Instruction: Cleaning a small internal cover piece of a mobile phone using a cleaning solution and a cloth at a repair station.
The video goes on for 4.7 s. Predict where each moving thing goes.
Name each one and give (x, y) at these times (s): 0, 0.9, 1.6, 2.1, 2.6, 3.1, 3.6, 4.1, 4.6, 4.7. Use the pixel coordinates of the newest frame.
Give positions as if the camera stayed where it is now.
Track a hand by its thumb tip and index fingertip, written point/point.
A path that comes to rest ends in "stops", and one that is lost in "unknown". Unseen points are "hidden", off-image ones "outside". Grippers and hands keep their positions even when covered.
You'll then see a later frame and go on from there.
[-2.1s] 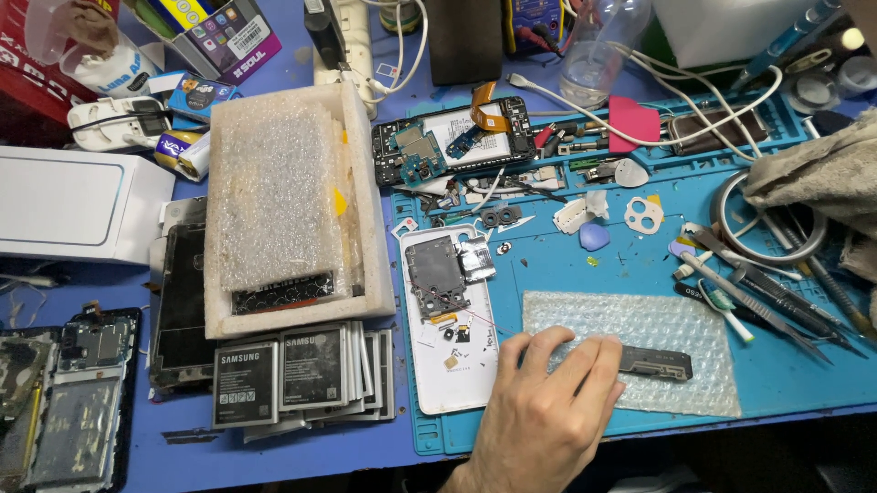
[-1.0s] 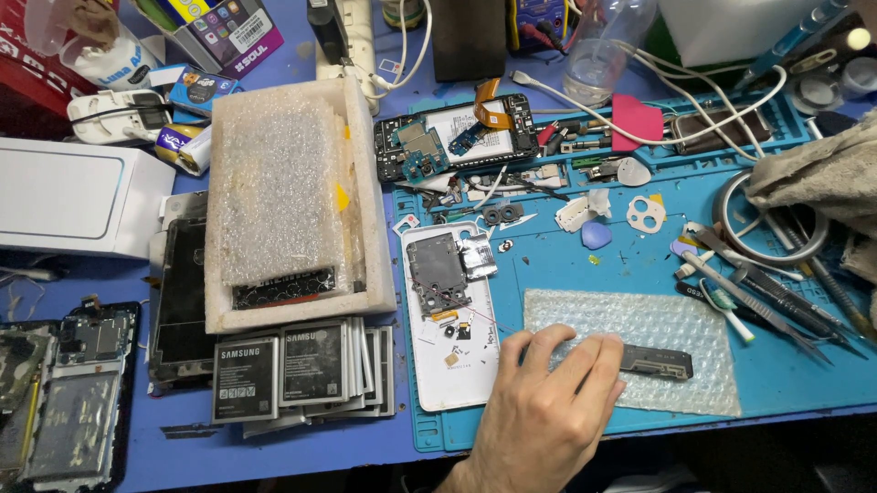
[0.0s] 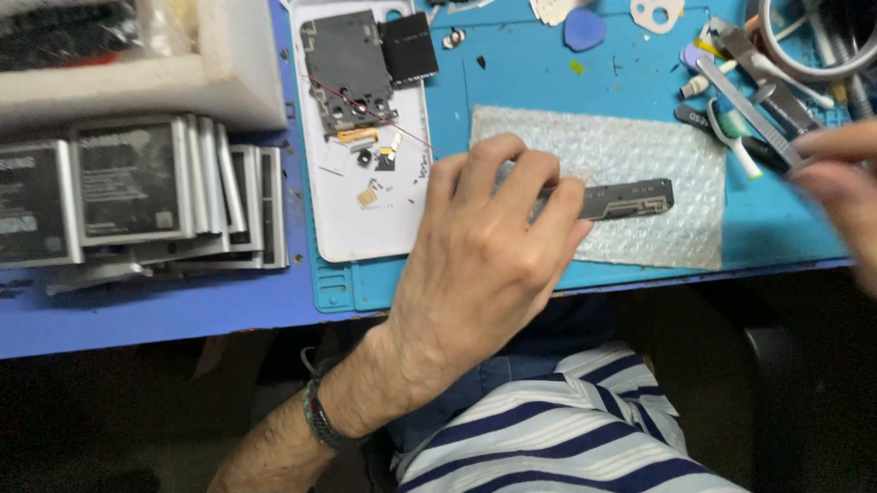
narrow black speaker module: (612, 201) (652, 214) (655, 203) (657, 195) (538, 205) (378, 219) (382, 219) (371, 224) (357, 227) (357, 227)
thin red antenna wire: (388, 120) (388, 120) (388, 120) (388, 120) (388, 120) (388, 120) (388, 120) (388, 120) (371, 119) (356, 127)
left hand: (581, 220)/(563, 192) (599, 184)/(593, 234) (599, 201)/(595, 241) (603, 206)/(596, 254) (595, 217)/(595, 268) (268, 223)/(301, 266) (279, 231)/(313, 276) (255, 220)/(288, 271) (233, 227)/(270, 286) (232, 230)/(270, 283)
right hand: (816, 178)/(795, 159) (676, 206)/(654, 187) (704, 196)/(687, 190) (547, 15)/outside outside outside (396, 72)/(342, 6) (403, 62)/(419, 37) (415, 119)/(456, 130) (386, 115)/(441, 144)

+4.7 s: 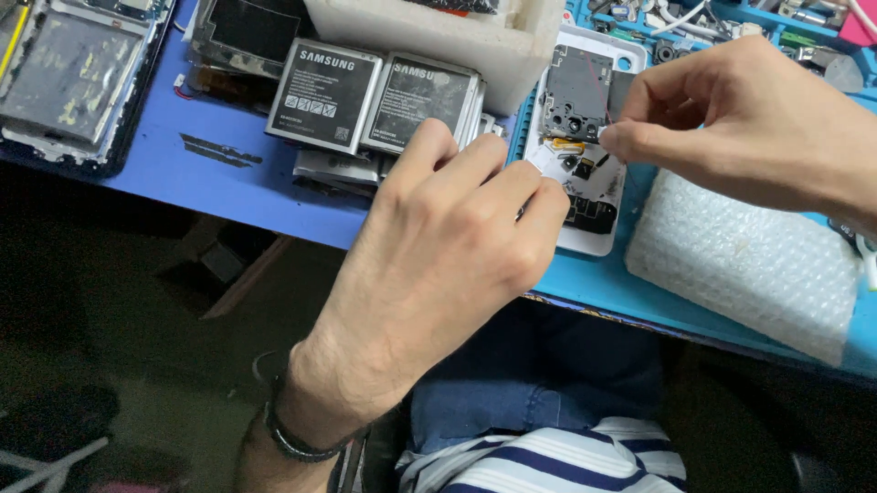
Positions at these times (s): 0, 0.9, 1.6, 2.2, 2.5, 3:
narrow black speaker module: (585, 214) (581, 214) (588, 212) (604, 216) stops
black phone inner cover with flap: (577, 93) (577, 93) (583, 92) (598, 92) (606, 60) (738, 93)
thin red antenna wire: (582, 138) (552, 124) (552, 124) (552, 124) hidden hidden
left hand: (503, 178)/(515, 231) (492, 177)/(506, 234) (503, 175)/(515, 235) (539, 172)/(556, 187) (582, 159)/(588, 183) (623, 155)/(644, 146)
right hand: (603, 138)/(641, 176) (613, 107)/(616, 33) (618, 155)/(603, 65) (650, 134)/(627, 79) (652, 77)/(630, 37) (795, 65)/(786, 71)

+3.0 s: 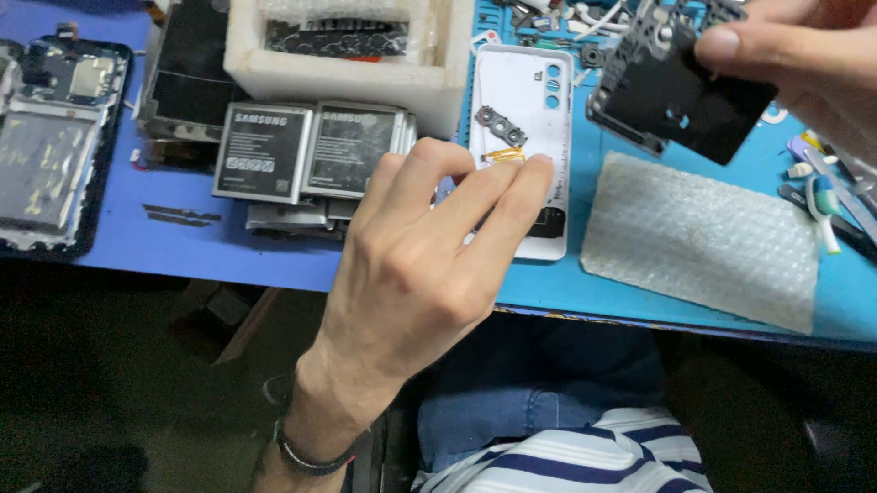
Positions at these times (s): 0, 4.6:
black phone inner cover with flap: (662, 82) (722, 287)
left hand: (519, 174)/(540, 162) (721, 491)/(741, 474)
right hand: (708, 48)/(702, 54) outside

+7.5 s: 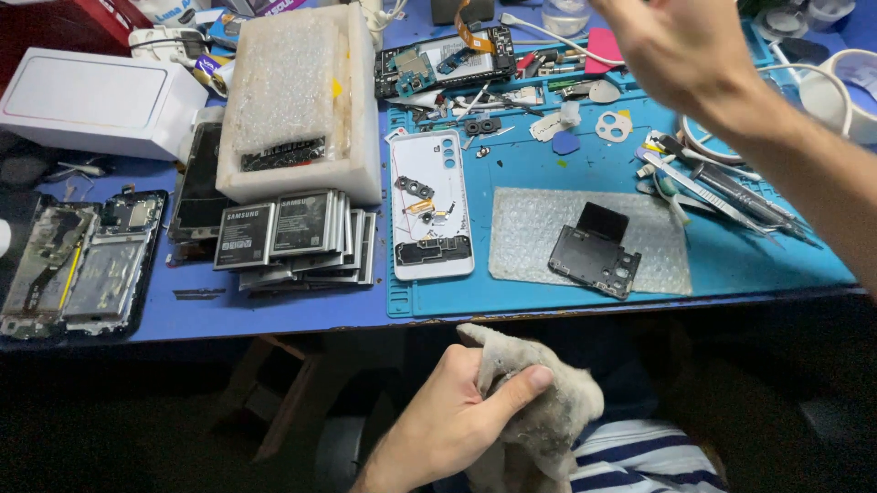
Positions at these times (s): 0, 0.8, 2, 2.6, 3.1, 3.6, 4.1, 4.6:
black phone inner cover with flap: (593, 260) (593, 260) (592, 248) (562, 239) (563, 244) (538, 233) (535, 240) (550, 250)
grey-beige cleaning cloth: (545, 404) (679, 447) (692, 285) (642, 283) (652, 287) (634, 285) (628, 294) (622, 287)
left hand: (550, 373)/(557, 388) (649, 401)/(677, 401) (613, 294)/(551, 212) (582, 283)/(526, 235) (584, 278)/(523, 243) (501, 230)/(516, 243) (508, 244)/(500, 238) (540, 247)/(515, 217)

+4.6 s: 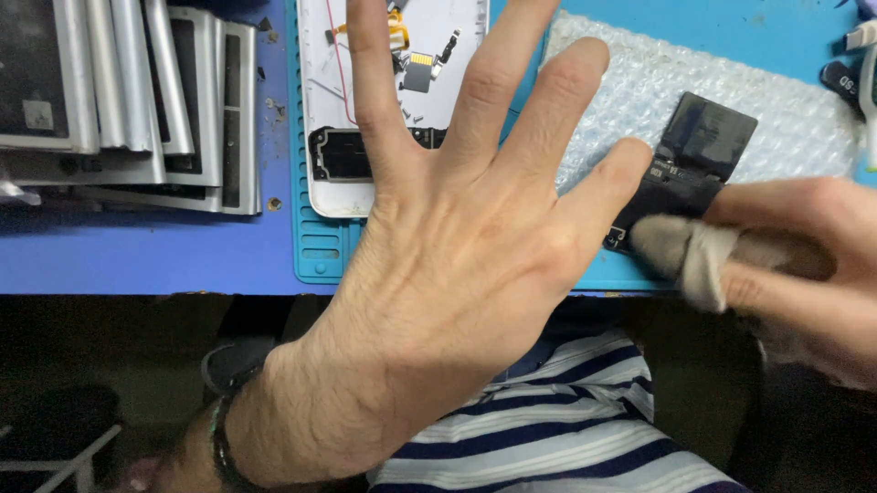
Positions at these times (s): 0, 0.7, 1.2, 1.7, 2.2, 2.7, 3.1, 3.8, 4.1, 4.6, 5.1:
black phone inner cover with flap: (662, 200) (701, 203) (706, 214) (709, 216) (707, 215) (708, 217) (702, 211) (707, 216) stops
grey-beige cleaning cloth: (717, 256) (740, 257) (781, 250) (784, 252) (800, 224) (800, 223) (776, 290) (745, 270) (771, 261) (766, 295) (779, 292)
left hand: (632, 180)/(607, 104) (642, 233)/(625, 140) (641, 229)/(631, 148) (643, 232)/(634, 145) (641, 238)/(617, 156) (641, 238)/(622, 148) (635, 237)/(625, 143) (637, 237)/(624, 151) (635, 242)/(632, 145) (640, 243)/(638, 146) (638, 245)/(640, 144)
right hand: (651, 267)/(731, 306) (712, 265)/(725, 239) (734, 260)/(772, 274) (755, 272)/(790, 282) (766, 232)/(792, 239) (757, 242)/(797, 247) (735, 313)/(762, 321) (698, 284)/(772, 316) (744, 282)/(778, 289) (759, 317)/(752, 275) (755, 319)/(787, 316)

